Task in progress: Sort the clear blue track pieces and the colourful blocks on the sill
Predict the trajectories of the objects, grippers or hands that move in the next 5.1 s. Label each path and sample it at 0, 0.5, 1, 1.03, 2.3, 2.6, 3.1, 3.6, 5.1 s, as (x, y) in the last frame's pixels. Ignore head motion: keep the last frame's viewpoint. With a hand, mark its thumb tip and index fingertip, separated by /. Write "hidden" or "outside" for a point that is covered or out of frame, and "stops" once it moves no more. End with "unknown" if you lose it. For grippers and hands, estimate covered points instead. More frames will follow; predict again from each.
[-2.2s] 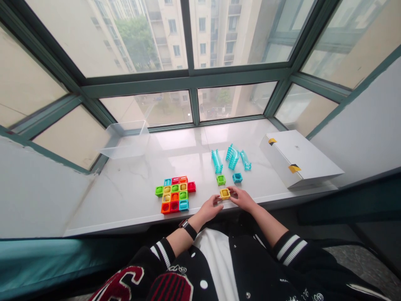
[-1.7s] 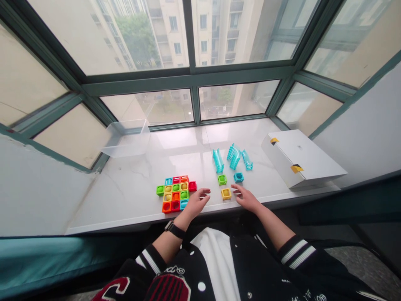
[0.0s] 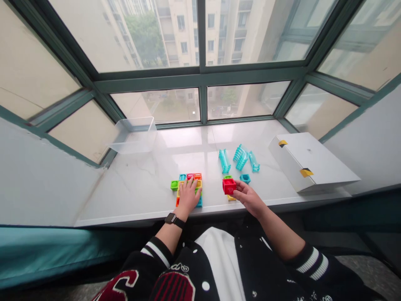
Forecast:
red block: (229, 186) (220, 194) (221, 194) (222, 194) (249, 193) stops
left hand: (201, 189)/(199, 180) (218, 199)/(220, 187) (223, 200)/(222, 188) (223, 200)/(222, 188) (192, 197)/(193, 194) (192, 198)/(194, 193) (188, 200)/(190, 196) (188, 200)/(189, 196) (191, 205)/(199, 196)
right hand: (233, 191)/(231, 183) (224, 196)/(220, 189) (221, 201)/(221, 184) (221, 201)/(221, 184) (246, 197)/(249, 186) (249, 191)/(253, 181) (244, 179)/(245, 170) (244, 179)/(245, 171) (205, 206)/(203, 205)

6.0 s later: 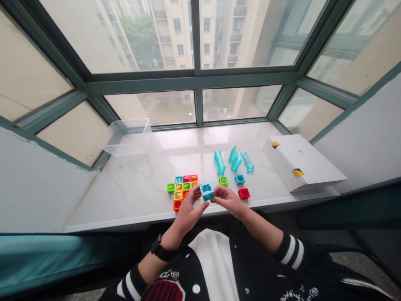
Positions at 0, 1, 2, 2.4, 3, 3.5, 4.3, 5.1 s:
blue block: (207, 192) (225, 189) (241, 176) stops
green block: (194, 194) (194, 194) (194, 194) (194, 194) (194, 194) (194, 194) (194, 194) (207, 191)
left hand: (206, 202)/(201, 187) (223, 197)/(221, 185) (244, 185)/(234, 174) (244, 185)/(233, 174) (242, 181)/(234, 173) (186, 187)/(186, 181) (190, 206)/(190, 189) (198, 203)/(196, 185)
right hand: (212, 199)/(214, 196) (228, 195)/(225, 180) (243, 180)/(241, 170) (243, 180)/(241, 170) (242, 180)/(241, 170) (243, 180)/(241, 171) (206, 199)/(201, 192) (211, 194)/(210, 194)

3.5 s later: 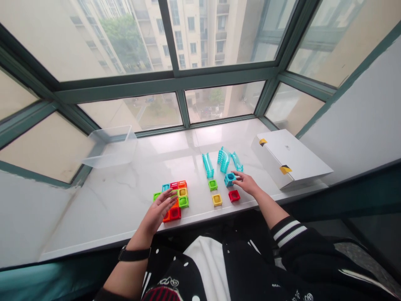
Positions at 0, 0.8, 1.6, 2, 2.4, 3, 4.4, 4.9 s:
green block: (183, 201) (183, 201) (195, 198) (195, 201) (193, 201) (199, 202) (213, 182) (213, 182)
left hand: (171, 198)/(173, 190) (179, 215)/(178, 197) (186, 211)/(183, 193) (193, 209)/(192, 193) (194, 209)/(190, 195) (198, 207)/(197, 195) (212, 190)/(211, 183) (212, 190)/(211, 184)
right hand: (233, 182)/(231, 172) (195, 207)/(189, 200) (199, 202)/(198, 201) (201, 208)/(197, 204) (199, 206)/(196, 191) (204, 207)/(199, 194) (216, 184)/(213, 178) (216, 184)/(213, 178)

